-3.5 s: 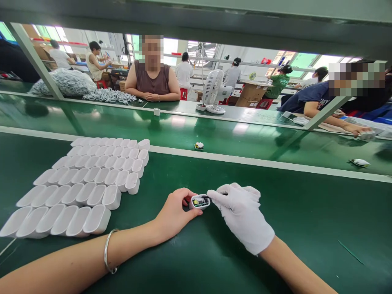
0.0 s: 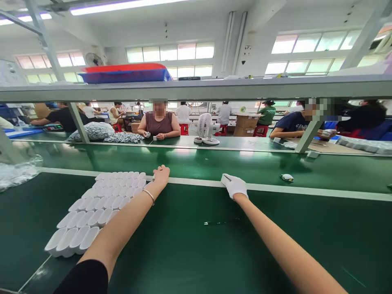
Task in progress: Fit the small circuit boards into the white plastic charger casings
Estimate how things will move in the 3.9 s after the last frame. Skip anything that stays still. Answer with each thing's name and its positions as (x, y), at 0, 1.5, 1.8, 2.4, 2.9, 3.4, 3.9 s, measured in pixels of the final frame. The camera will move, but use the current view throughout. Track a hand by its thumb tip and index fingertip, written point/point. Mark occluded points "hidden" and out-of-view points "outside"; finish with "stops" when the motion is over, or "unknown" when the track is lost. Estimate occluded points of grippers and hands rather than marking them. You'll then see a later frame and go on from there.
white plastic charger casing: (225, 179) (185, 173) stops
white plastic charger casing: hidden (177, 232) (178, 233) (181, 221) stops
small circuit board: hidden (202, 205) (202, 200) (216, 213) (214, 215) (191, 226) (189, 223)
left hand: (170, 176)/(167, 172) (178, 231)/(180, 227) (178, 242)/(182, 224) (182, 230)/(184, 215) (183, 230)/(185, 215) (183, 230)/(186, 216) (187, 233)/(187, 217)
right hand: (224, 178)/(222, 175) (210, 201)/(210, 202) (217, 205)/(205, 190) (218, 220)/(208, 206) (212, 219)/(209, 205) (194, 230)/(191, 229) (192, 224)/(186, 222)

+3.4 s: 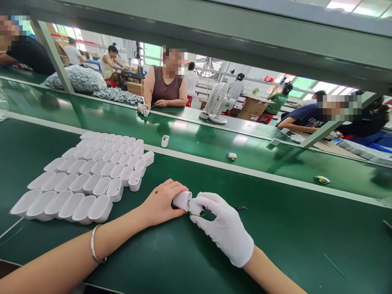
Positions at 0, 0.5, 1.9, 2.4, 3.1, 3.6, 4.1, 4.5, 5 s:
white plastic charger casing: (182, 200) (183, 202) (178, 193) (179, 194) (183, 199) (185, 201) (177, 192) stops
small circuit board: (195, 207) (194, 204) (195, 212) (196, 209) (194, 204) (192, 205) (186, 198) (183, 194) (181, 193)
small circuit board: (232, 156) (232, 156) (232, 156) (232, 156) (232, 156) (232, 156) (232, 156) (153, 138) (192, 173)
left hand: (184, 208)/(189, 195) (190, 213)/(191, 196) (182, 200)/(182, 185) (181, 202)/(186, 185) (186, 208)/(193, 190) (188, 210)/(194, 191) (188, 199)/(187, 185) (182, 205)/(183, 188) (180, 204)/(184, 183)
right hand: (198, 213)/(196, 211) (198, 207)/(192, 203) (195, 205)/(205, 211) (201, 212)/(198, 203) (200, 206)/(201, 206) (196, 206)/(197, 206) (185, 198)/(180, 185) (153, 141)/(154, 129) (191, 163)/(188, 160)

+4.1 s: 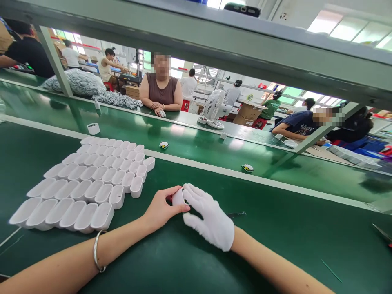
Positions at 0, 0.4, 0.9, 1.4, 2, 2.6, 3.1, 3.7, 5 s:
white plastic charger casing: (179, 198) (182, 200) (181, 200) (178, 201) (184, 209) (182, 203) (186, 209) (186, 210) (185, 212)
black tweezers: (235, 215) (235, 215) (235, 215) (235, 215) (235, 215) (206, 203) (200, 204) (206, 204) hidden
small circuit board: (188, 205) (184, 200) (183, 199) (180, 199) (184, 208) (182, 201) (186, 208) stops
small circuit board: (164, 145) (156, 145) (194, 179) (199, 188) stops
small circuit board: (247, 168) (247, 168) (247, 168) (229, 164) (211, 186) stops
left hand: (190, 206)/(189, 191) (183, 212)/(184, 194) (182, 210)/(185, 189) (178, 211)/(187, 190) (179, 213)/(195, 203) (188, 203)/(190, 198) (192, 215)/(193, 212) (193, 217)/(193, 215) (169, 187)/(171, 179)
right hand: (187, 205)/(182, 192) (153, 146)/(155, 134) (192, 168)/(188, 165) (227, 163)/(225, 162) (229, 210)/(221, 202) (213, 204)/(204, 200) (213, 203)/(201, 203) (214, 205)/(198, 202) (204, 211)/(191, 200)

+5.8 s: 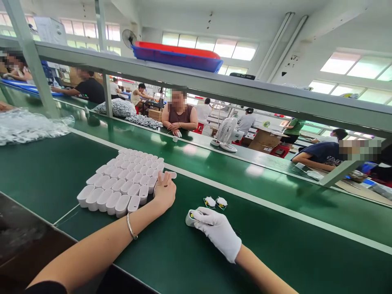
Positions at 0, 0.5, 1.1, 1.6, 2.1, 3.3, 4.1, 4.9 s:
white plastic charger casing: (227, 199) (244, 187) (229, 176) stops
white plastic charger casing: (171, 175) (174, 182) (188, 200) (198, 213) stops
small circuit board: (221, 203) (221, 203) (227, 205) (211, 214) (207, 210) (205, 215) (204, 217) (206, 219)
left hand: (169, 188)/(171, 183) (169, 186)/(174, 193) (192, 213)/(190, 191) (183, 207)/(195, 196) (190, 216)/(197, 193) (192, 215)/(208, 203) stops

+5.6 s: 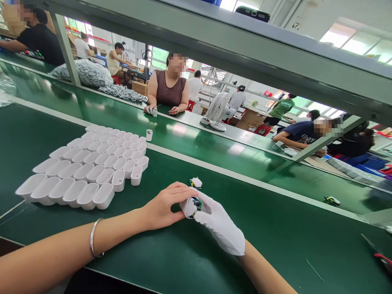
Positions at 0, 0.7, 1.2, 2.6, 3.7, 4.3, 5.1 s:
white plastic charger casing: (189, 207) (188, 204) (185, 201) (189, 208) (182, 202) stops
small circuit board: (195, 207) (194, 206) (197, 205) (191, 209) (183, 200) stops
left hand: (187, 208)/(201, 194) (185, 204)/(200, 189) (183, 204)/(198, 186) (188, 212)/(201, 195) (181, 210)/(186, 204) stops
right hand: (190, 211)/(186, 190) (195, 213)/(189, 200) (202, 209)/(197, 195) (193, 198)/(186, 201) (201, 196)/(186, 191) (209, 197)/(193, 192) (208, 199)/(189, 193)

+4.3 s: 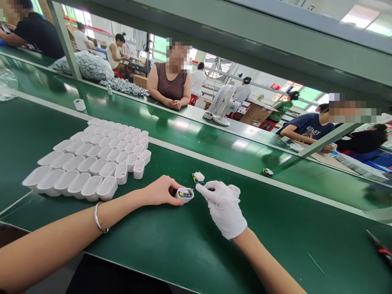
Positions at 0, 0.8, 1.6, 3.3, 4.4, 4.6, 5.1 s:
white plastic charger casing: (184, 194) (190, 196) (198, 200) hidden (238, 141) stops
white plastic charger casing: (145, 157) (145, 157) (145, 157) (168, 172) (168, 174) (171, 175) (177, 186)
small circuit board: (268, 172) (268, 172) (268, 172) (268, 172) (232, 181) (235, 183) (275, 186)
left hand: (183, 203)/(188, 197) (183, 203)/(189, 199) (184, 204)/(188, 198) (173, 177)/(169, 166) (172, 182)/(166, 156) (171, 182)/(173, 163) (187, 201)/(178, 185)

